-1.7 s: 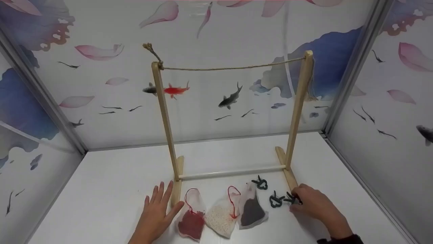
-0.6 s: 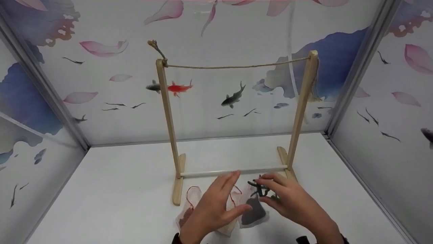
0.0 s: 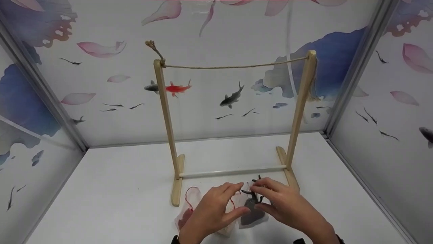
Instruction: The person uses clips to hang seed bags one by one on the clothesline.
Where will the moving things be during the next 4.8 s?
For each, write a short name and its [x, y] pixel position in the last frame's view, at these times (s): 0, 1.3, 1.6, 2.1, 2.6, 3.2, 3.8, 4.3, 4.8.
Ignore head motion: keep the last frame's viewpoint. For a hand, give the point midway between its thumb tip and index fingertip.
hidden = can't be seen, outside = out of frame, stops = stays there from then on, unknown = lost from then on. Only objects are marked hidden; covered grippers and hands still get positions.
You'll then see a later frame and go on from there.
mesh bag of black seeds: [252, 213] [252, 213] [252, 213] [252, 213] [251, 213] [252, 217] [253, 216] [250, 214] [254, 187]
dark green clip: [254, 195] [249, 195] [242, 191] [233, 189] [231, 192] [230, 192] [230, 194] [228, 189] [230, 162]
left hand: [249, 196] [246, 195] [240, 191] [232, 190] [229, 192] [227, 193] [226, 193] [224, 187] [226, 161]
right hand: [255, 199] [252, 196] [257, 188] [255, 191] [254, 200] [261, 195] [263, 195] [261, 194] [267, 177]

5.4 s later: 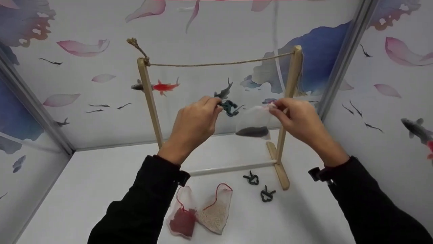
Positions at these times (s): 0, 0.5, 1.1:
mesh bag of black seeds: [254, 125] [259, 94] [253, 84]
dark green clip: [229, 108] [241, 66] [245, 59]
left hand: [224, 109] [236, 66] [242, 60]
right hand: [272, 111] [277, 77] [270, 67]

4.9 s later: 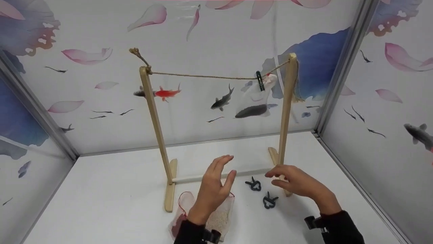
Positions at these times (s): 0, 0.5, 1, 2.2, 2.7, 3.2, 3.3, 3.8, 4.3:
dark green clip: [269, 201] [269, 201] [268, 202] [258, 207] [252, 205] [250, 205] [248, 204] [241, 195] [247, 197]
left hand: [237, 164] [253, 189] [260, 202] [258, 208] [260, 209] [258, 208] [256, 206] [249, 196] [254, 199]
right hand: [271, 180] [271, 198] [275, 203] [268, 208] [263, 206] [259, 206] [258, 204] [256, 196] [258, 201]

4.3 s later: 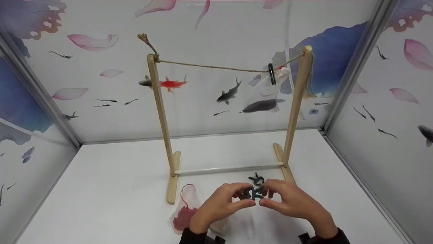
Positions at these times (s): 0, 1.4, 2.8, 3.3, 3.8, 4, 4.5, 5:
mesh bag of white seeds: [220, 226] [220, 226] [220, 226] [223, 213] [224, 213] [224, 213] [223, 213] [226, 207]
dark green clip: [253, 193] [251, 188] [257, 184] stops
left hand: [258, 195] [257, 190] [223, 197] [223, 198] [223, 200] [223, 201] [224, 196] [227, 188]
right hand: [262, 197] [260, 188] [266, 185] stops

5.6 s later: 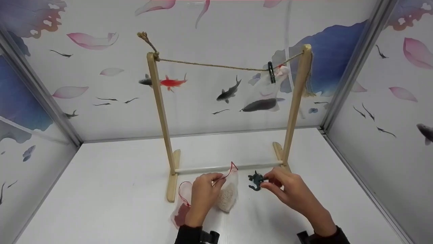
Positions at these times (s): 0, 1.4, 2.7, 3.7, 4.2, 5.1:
mesh bag of white seeds: [227, 194] [229, 185] [220, 120] [227, 98] [231, 100] [233, 107]
dark green clip: [257, 182] [257, 182] [252, 103] [256, 69] [246, 74] [242, 76]
left hand: [228, 178] [226, 180] [221, 107] [226, 84] [232, 84] [234, 89]
right hand: [265, 184] [265, 185] [263, 106] [264, 68] [254, 72] [247, 76]

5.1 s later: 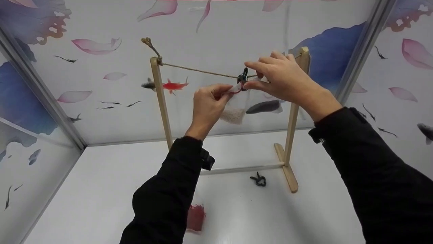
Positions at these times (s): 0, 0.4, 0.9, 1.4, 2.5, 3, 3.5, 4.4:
dark green clip: [259, 180] [259, 180] [259, 180] [259, 180] [259, 180] [258, 180] [256, 186] [258, 193]
left hand: [235, 92] [237, 97] [228, 105] [227, 134] [239, 182] [242, 188] [242, 194] [240, 202]
right hand: [248, 79] [250, 83] [262, 98] [269, 133] [259, 176] [261, 181] [261, 189] [261, 195]

